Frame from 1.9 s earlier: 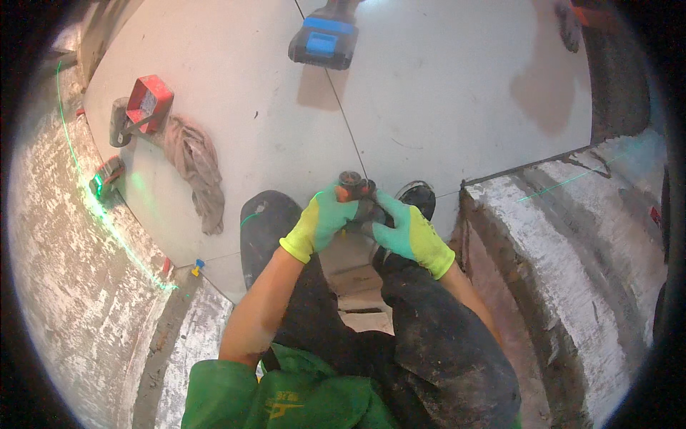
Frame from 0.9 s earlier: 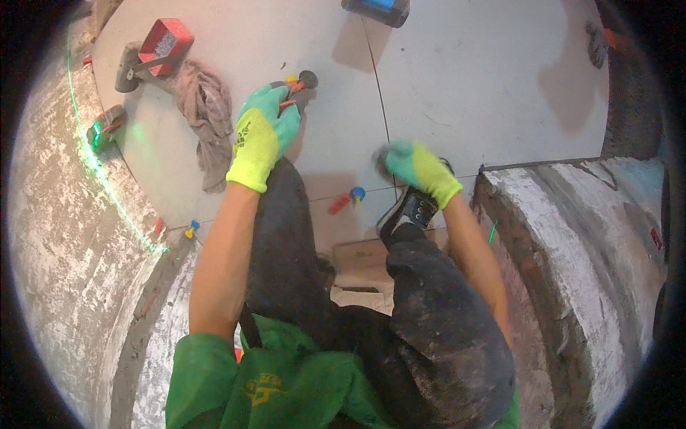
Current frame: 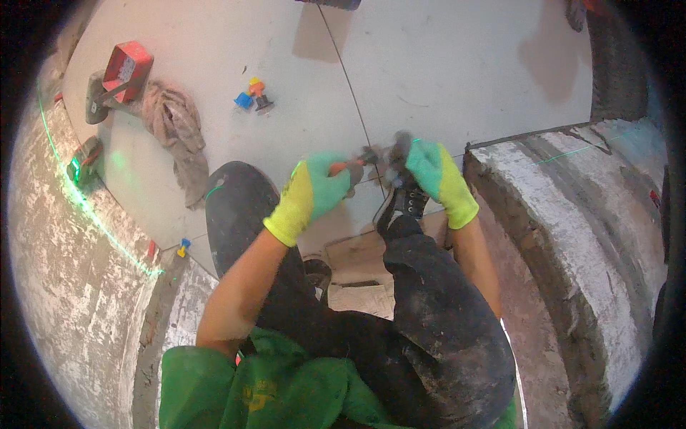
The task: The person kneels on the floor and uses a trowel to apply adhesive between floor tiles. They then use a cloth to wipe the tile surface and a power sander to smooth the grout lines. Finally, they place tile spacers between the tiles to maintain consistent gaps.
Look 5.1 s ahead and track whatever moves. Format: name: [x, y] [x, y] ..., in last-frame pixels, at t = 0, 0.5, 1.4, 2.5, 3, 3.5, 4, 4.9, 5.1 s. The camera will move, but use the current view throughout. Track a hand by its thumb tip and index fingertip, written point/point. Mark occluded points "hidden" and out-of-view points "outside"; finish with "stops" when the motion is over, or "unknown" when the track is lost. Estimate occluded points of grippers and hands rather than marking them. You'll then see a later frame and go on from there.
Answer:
orange and black tile leveler: [356, 162] [373, 165] hidden [376, 160] [377, 162] [376, 163] [375, 157] [375, 164] [375, 164]
left hand: [346, 176]/[352, 180] [377, 176]/[369, 186] [375, 191]/[366, 190] [374, 189]/[367, 185] [374, 190]/[369, 187] [376, 191]/[369, 188] [375, 180]/[365, 179] [350, 110]/[317, 100] [354, 98]/[323, 97]
right hand: [401, 150]/[393, 150] [428, 132]/[421, 138] [367, 164]/[378, 158] [372, 184]/[369, 172] [369, 179]/[367, 175] [372, 171]/[368, 176] [366, 170]/[362, 174] [466, 186]/[451, 193] [473, 175]/[456, 177]

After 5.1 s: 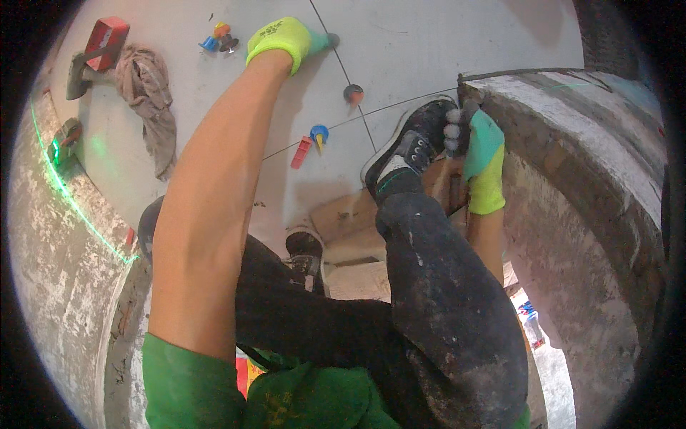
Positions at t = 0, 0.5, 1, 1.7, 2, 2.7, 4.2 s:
left hand: [328, 40]/[297, 48] [320, 37]/[300, 54] [322, 46]/[311, 63] outside outside outside unknown
right hand: [472, 105]/[453, 112] [451, 60]/[431, 63] [402, 29]/[398, 26] outside outside unknown

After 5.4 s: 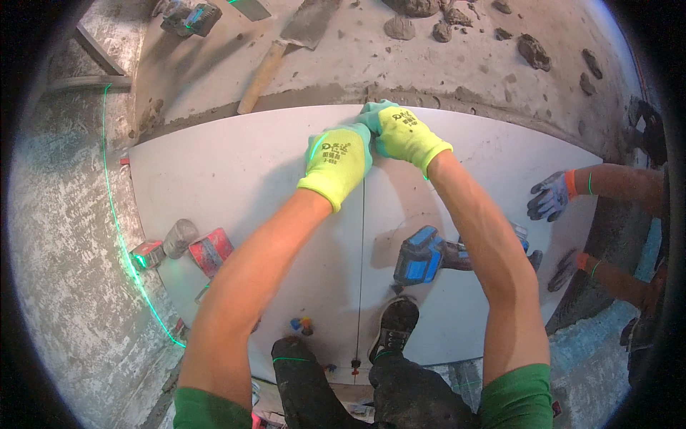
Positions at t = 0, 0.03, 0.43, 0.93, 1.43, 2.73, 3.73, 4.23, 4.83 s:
right hand: [370, 138]/[357, 128] [370, 137]/[356, 127] [377, 134]/[359, 122] [376, 133]/[358, 123] [368, 139]/[361, 128] [369, 141]/[376, 133] [366, 144]/[375, 130] [359, 149]/[373, 135] [357, 141]/[371, 135]

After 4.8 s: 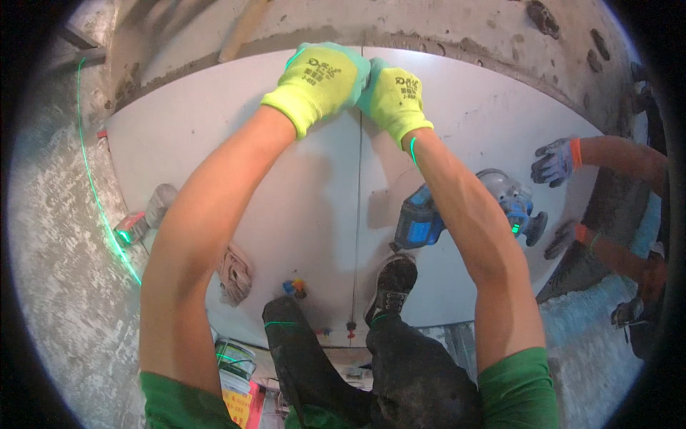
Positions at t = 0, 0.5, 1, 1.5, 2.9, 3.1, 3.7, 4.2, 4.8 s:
orange and black tile leveler: [396, 247] [396, 247] [396, 247] [395, 231] [362, 214] [374, 231] [364, 213] [365, 211] [361, 205]
left hand: [349, 80]/[347, 80] [373, 69]/[358, 77] [366, 240]/[373, 214] [368, 159]/[371, 121] [347, 239]/[344, 225] [368, 229]/[364, 221] [359, 227]/[356, 223] [357, 224]/[356, 221] [355, 222]/[352, 222]
right hand: [352, 87]/[368, 81] [362, 80]/[374, 74] [470, 236]/[465, 220] [414, 236]/[412, 223] [374, 213]/[376, 211] [393, 216]/[392, 206] [371, 223]/[378, 211] [359, 221]/[367, 209] [366, 221]/[364, 197]

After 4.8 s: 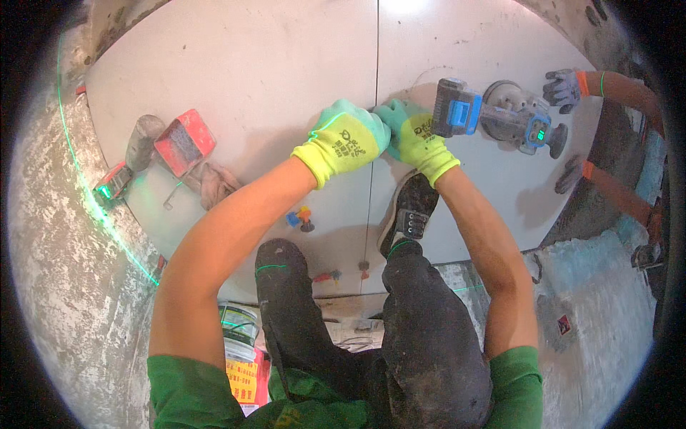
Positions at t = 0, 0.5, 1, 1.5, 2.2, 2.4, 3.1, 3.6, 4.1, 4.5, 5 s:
orange and black tile leveler: [305, 221] [305, 221] [305, 221] [305, 221] [305, 221] [305, 221] [343, 246] [367, 262] [368, 215] [378, 228] hidden
left hand: [368, 135]/[365, 135] [366, 126]/[364, 128] [370, 128]/[371, 125] [374, 125]/[373, 123] [372, 120]/[369, 116] [377, 118]/[370, 114] [317, 217]/[309, 207] [359, 252]/[366, 237] [340, 215]/[343, 197] [373, 216]/[366, 209] [371, 204]/[369, 198]
right hand: [377, 138]/[375, 111] [380, 130]/[377, 103] [374, 123]/[384, 108] [378, 126]/[389, 113] [368, 123]/[383, 115] [370, 119]/[383, 115] [356, 207]/[362, 197] [379, 245]/[386, 246] [372, 210]/[379, 210] [388, 200]/[382, 205] [371, 202]/[380, 187]

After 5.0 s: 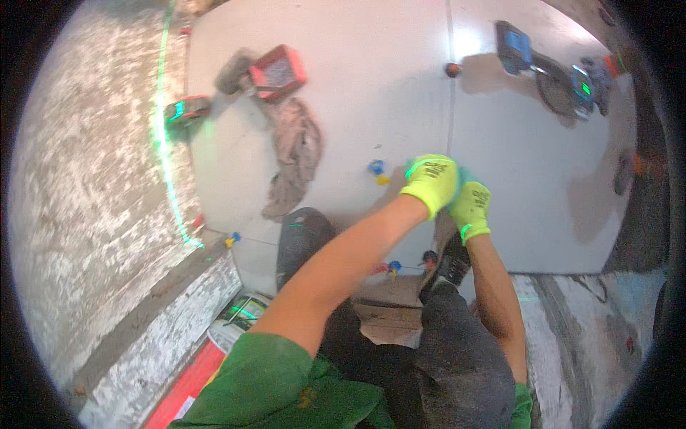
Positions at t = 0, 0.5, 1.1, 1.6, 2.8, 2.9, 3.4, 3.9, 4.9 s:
orange and black tile leveler: hidden hidden hidden [444, 170] [451, 187] [453, 190] [454, 188] [443, 205] hidden
left hand: [445, 180]/[442, 178] [447, 179]/[442, 179] [448, 181]/[443, 182] [447, 178]/[443, 181] [432, 199]/[443, 193] [428, 203]/[442, 194] [423, 203]/[435, 197] [374, 233]/[383, 226] [328, 269]/[331, 250]
right hand: [443, 189]/[453, 175] [441, 188]/[449, 169] [447, 181]/[444, 165] [466, 176]/[467, 166] [481, 186]/[470, 175] [480, 185]/[466, 175] [477, 186]/[463, 174] [443, 208]/[444, 197] [487, 396]/[497, 385]

